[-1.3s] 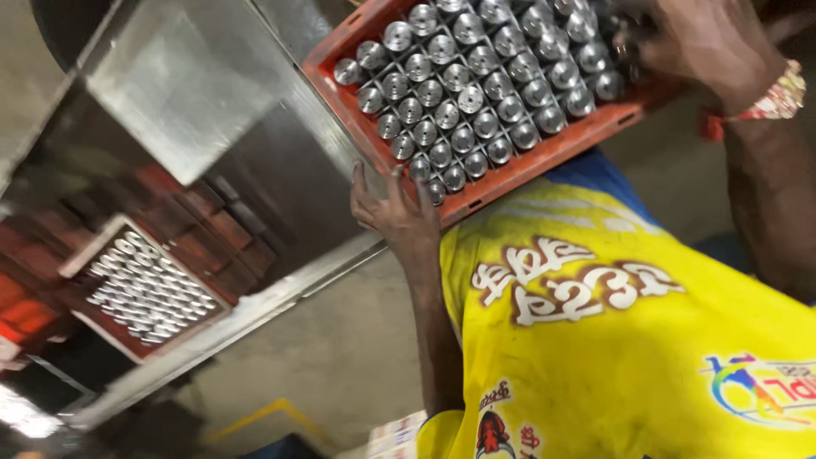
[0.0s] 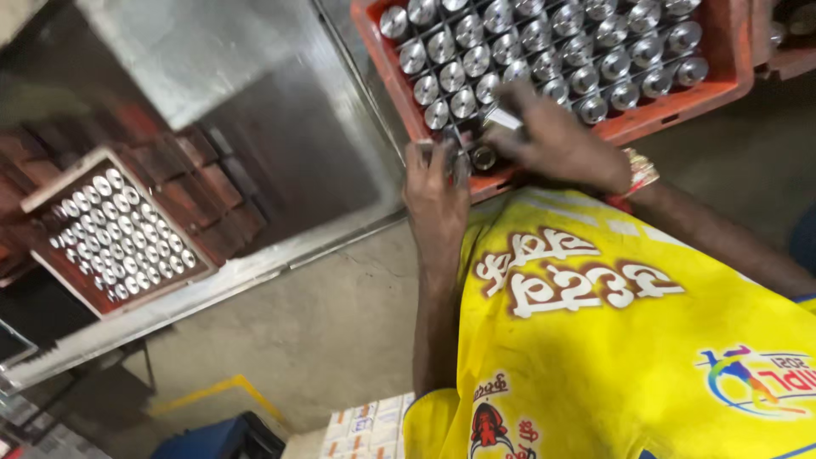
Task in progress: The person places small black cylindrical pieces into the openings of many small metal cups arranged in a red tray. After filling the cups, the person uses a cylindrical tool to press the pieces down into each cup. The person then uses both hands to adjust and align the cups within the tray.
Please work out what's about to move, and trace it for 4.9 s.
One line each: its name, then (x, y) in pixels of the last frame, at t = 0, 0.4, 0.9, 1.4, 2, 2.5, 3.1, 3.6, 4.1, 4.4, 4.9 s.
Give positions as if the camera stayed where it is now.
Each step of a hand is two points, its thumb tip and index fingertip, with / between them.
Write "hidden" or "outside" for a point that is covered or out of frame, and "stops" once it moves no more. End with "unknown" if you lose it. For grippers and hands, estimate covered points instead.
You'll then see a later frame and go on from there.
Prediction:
shiny metal cylindrical cup: (502, 121) (474, 128) (476, 125) stops
shiny metal cylindrical cup: hidden hidden (493, 115) (451, 151) (500, 108) (500, 108) hidden hidden hidden hidden hidden
shiny metal cylindrical cup: hidden hidden hidden hidden hidden hidden (546, 76) (499, 106) (536, 118) hidden hidden
shiny metal cylindrical cup: hidden hidden hidden hidden hidden hidden (578, 82) (660, 73) (681, 75) hidden hidden
shiny metal cylindrical cup: hidden hidden hidden hidden hidden hidden hidden hidden (644, 55) (638, 66) (684, 66)
left hand: (464, 158)/(458, 137) (471, 174)/(448, 140) (485, 134)/(502, 107) (452, 163)/(434, 120) (559, 392)/(600, 329) (557, 361)/(600, 362) (535, 121)/(555, 77) (531, 102)/(519, 53) (554, 114)/(562, 91) (591, 79)/(607, 59) (620, 74)/(612, 34)
right hand: (495, 143)/(490, 103) (488, 142)/(485, 116) (525, 114)/(545, 102) (519, 129)/(540, 104) (522, 135)/(526, 103) (522, 126)/(517, 86) (579, 98)/(594, 63) (678, 89)/(665, 35) (642, 76)/(659, 50) (629, 79)/(655, 47) (655, 79)/(705, 25)

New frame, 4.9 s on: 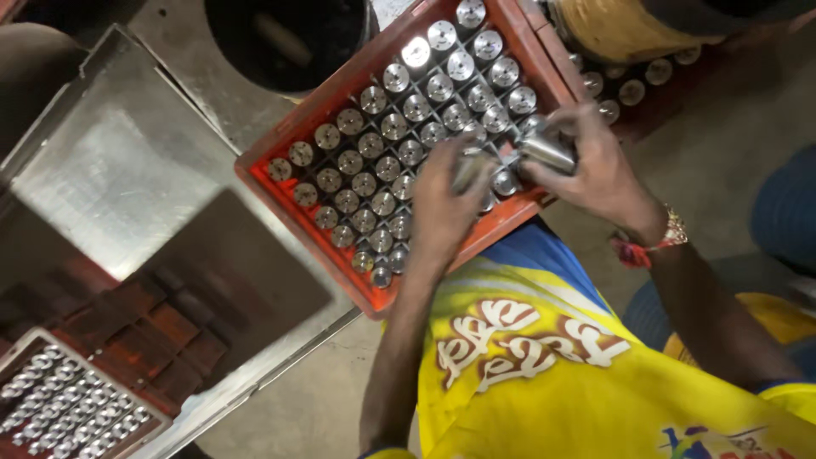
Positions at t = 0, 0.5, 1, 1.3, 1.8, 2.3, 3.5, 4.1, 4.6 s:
shiny metal cylindrical cup: (381, 277) (381, 277) (381, 277) (381, 277) (381, 277) (381, 277) hidden (368, 299) (370, 298)
shiny metal cylindrical cup: (472, 170) (494, 168) hidden hidden hidden hidden hidden hidden hidden
shiny metal cylindrical cup: (548, 150) (519, 156) (531, 148) (547, 141) (556, 128) (540, 132) hidden hidden hidden
shiny metal cylindrical cup: (399, 260) (399, 260) (399, 260) (399, 260) (399, 260) hidden (398, 253) (416, 254) (403, 262)
left hand: (494, 169)/(475, 137) (502, 183)/(500, 158) (495, 178)/(495, 149) (496, 158)/(493, 138) (490, 178)/(487, 165) (473, 190)/(470, 176) (385, 265)/(380, 264) (373, 283)/(363, 270) (386, 286)/(380, 275)
right hand: (529, 165)/(551, 115) (527, 187)/(541, 141) (536, 164)/(537, 133) (532, 142)/(549, 102) (562, 137)/(577, 107) (539, 160)/(542, 132) (417, 268)/(403, 261) (420, 272)/(404, 238) (415, 276)/(405, 250)

